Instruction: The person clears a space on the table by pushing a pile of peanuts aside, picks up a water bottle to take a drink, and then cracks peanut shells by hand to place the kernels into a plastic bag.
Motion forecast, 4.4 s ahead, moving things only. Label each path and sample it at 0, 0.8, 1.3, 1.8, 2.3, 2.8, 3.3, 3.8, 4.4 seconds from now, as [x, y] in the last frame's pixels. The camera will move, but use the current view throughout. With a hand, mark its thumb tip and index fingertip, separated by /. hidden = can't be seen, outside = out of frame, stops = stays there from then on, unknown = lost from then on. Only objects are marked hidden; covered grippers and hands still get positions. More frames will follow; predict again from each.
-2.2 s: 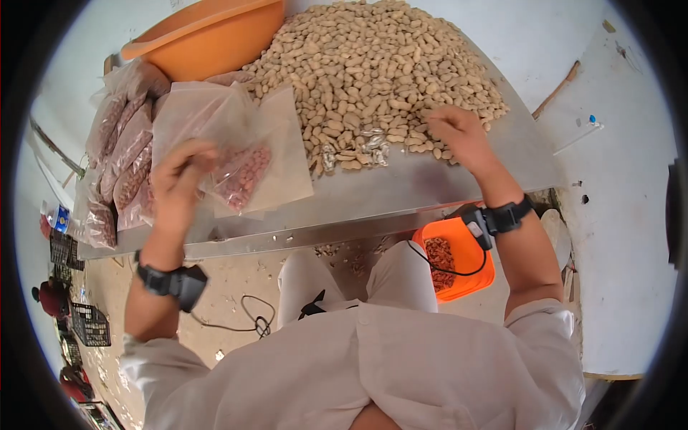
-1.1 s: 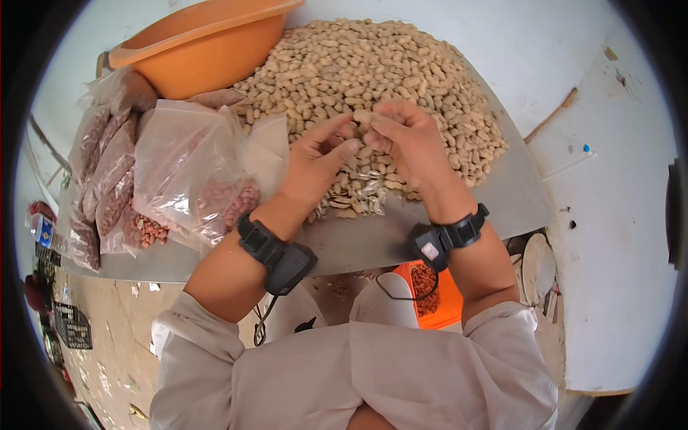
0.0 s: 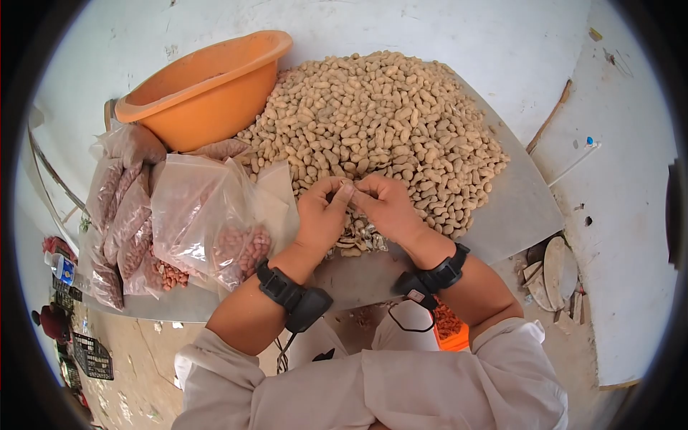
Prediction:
peanut pod: [350, 187] [359, 178] [363, 176] hidden hidden hidden hidden hidden hidden
left hand: [348, 186]/[351, 189] [354, 186]/[355, 172] [358, 195]/[365, 181] [356, 204]/[359, 202] [356, 195]/[356, 187] [336, 175]/[345, 172] [341, 177]/[349, 170] [345, 180]/[350, 178] [345, 180]/[348, 181]
right hand: [353, 195]/[356, 197] [372, 171]/[360, 180] [368, 175]/[356, 178] [407, 148]/[405, 143] [403, 139]/[410, 133] [354, 180]/[349, 168] [354, 180]/[357, 171] [350, 179]/[342, 179] [353, 183]/[347, 193]

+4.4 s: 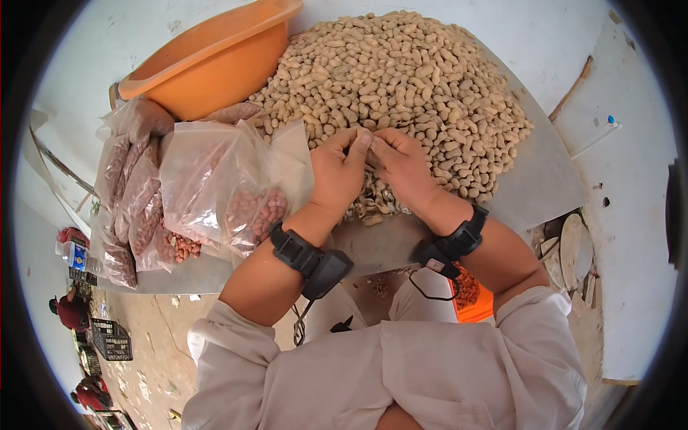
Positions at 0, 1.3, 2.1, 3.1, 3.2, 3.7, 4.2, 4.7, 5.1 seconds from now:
peanut pod: hidden hidden [382, 128] [373, 129] [372, 129] [378, 130] [373, 147] [380, 165] [371, 133]
left hand: [366, 136]/[369, 138] [352, 135]/[360, 139] [379, 146]/[373, 126] [366, 138]/[374, 136] [366, 137]/[374, 135] [370, 140]/[375, 131] [363, 144]/[374, 129] [372, 161]/[382, 151] [363, 152]/[370, 136]
right hand: [374, 140]/[368, 150] [428, 113]/[432, 114] [393, 123]/[386, 120] [384, 128]/[376, 131] [386, 128]/[377, 131] [387, 128]/[380, 133] [393, 131]/[386, 139] [416, 112]/[408, 114] [432, 106]/[425, 106]

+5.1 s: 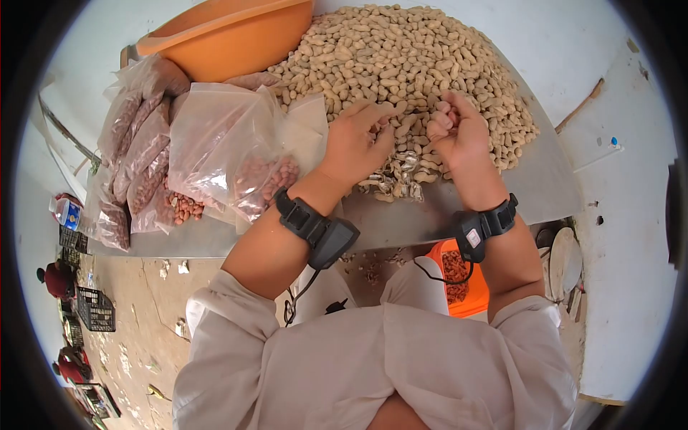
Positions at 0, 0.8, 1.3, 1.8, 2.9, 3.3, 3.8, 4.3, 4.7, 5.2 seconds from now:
clear zip bag partly filled with kernels: [261, 157] [257, 152] [269, 143] [264, 148] [272, 149] stops
left hand: [385, 126]/[394, 113] [282, 209]/[277, 193] [248, 202]/[251, 196] [307, 136]/[299, 155] [323, 142]/[324, 149] [328, 141]/[322, 156] [334, 137]/[335, 148] [331, 140]/[333, 151] [324, 138]/[329, 151] [311, 132]/[319, 140]
right hand: [452, 94]/[446, 94] [305, 147]/[302, 140] [331, 136]/[341, 140] [320, 189]/[339, 189] [334, 138]/[336, 137] [346, 138]/[349, 137] [347, 153]/[349, 152] [344, 147]/[341, 144] [340, 126]/[346, 135] [337, 88]/[326, 102]

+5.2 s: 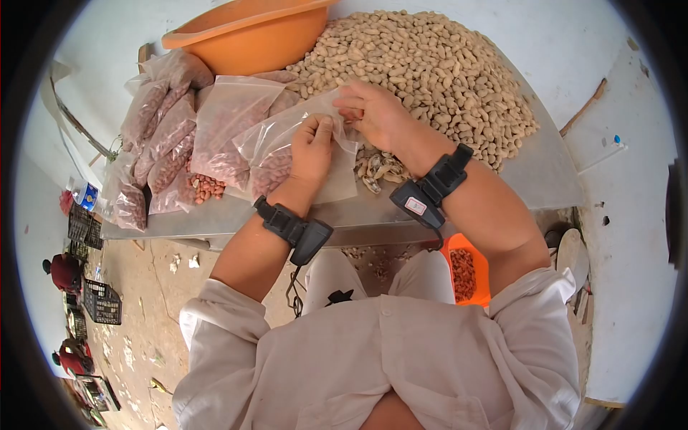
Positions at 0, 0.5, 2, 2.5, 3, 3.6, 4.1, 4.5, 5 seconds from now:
handful of empty peanut shells: [382, 167] [382, 167] [395, 176] [394, 167] [411, 154] [529, 162] [575, 240] [544, 264] hidden
right hand: [352, 80]/[342, 93] [392, 116]/[392, 118] [388, 196]/[386, 153] [383, 187]/[386, 173] [403, 159]/[406, 154] [539, 150]/[527, 146] [585, 241]/[580, 236] [554, 258]/[546, 254] [571, 227]/[569, 223]

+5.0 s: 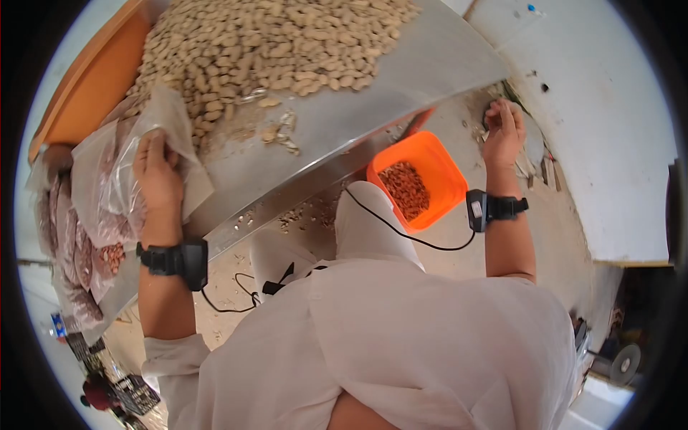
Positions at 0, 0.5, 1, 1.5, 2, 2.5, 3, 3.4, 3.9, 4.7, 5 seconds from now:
large pile of unshelled peanuts: [263, 48] [263, 48] [263, 48] [263, 48] [263, 48] [263, 48] [263, 48] [261, 26] [246, 32] [240, 32] [238, 24]
small bunch of peanut shell scraps: [282, 132] [269, 131] [273, 111] [353, 117] [429, 131] hidden hidden hidden hidden hidden hidden
left hand: [158, 133]/[166, 135] [156, 133]/[167, 137] [158, 132]/[168, 140] [158, 132]/[168, 141] [159, 132]/[168, 137] [166, 127]/[175, 135] [178, 63]/[183, 57] [242, 107]/[236, 92] [264, 114]/[259, 99] [256, 107]/[254, 100] [258, 117]/[250, 103]
right hand: [503, 106]/[498, 103] [262, 147]/[260, 118] [261, 122]/[272, 114] [256, 94]/[259, 94] [425, 138]/[430, 140] [475, 148]/[479, 149] [478, 75]/[472, 50] [339, 87]/[339, 30] [261, 57]/[267, 13] [312, 100]/[305, 62] [232, 75]/[243, 56]

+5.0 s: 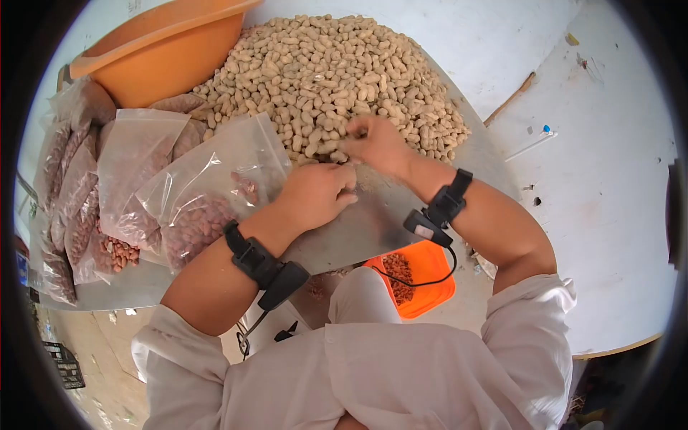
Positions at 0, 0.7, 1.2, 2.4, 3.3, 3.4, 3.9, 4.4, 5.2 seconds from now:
large pile of unshelled peanuts: [331, 88] [328, 90] [317, 90] [339, 81] stops
peanut pod: hidden hidden hidden [322, 126] [324, 129] [327, 128] [330, 141] [328, 141] [327, 132]
left hand: [348, 199]/[346, 184] [348, 192]/[350, 182] [344, 187]/[350, 175] [320, 129]/[319, 117] [325, 135]/[330, 124] [326, 136]/[330, 124] [329, 144]/[330, 147] [330, 143]/[328, 148] [323, 128]/[328, 140]
right hand: [338, 150]/[344, 133] [415, 164]/[431, 128] [370, 85]/[378, 68] [331, 125]/[323, 105] [337, 130]/[328, 107] [339, 129]/[329, 106] [330, 146]/[318, 132] [332, 152]/[314, 133] [328, 143]/[322, 123]

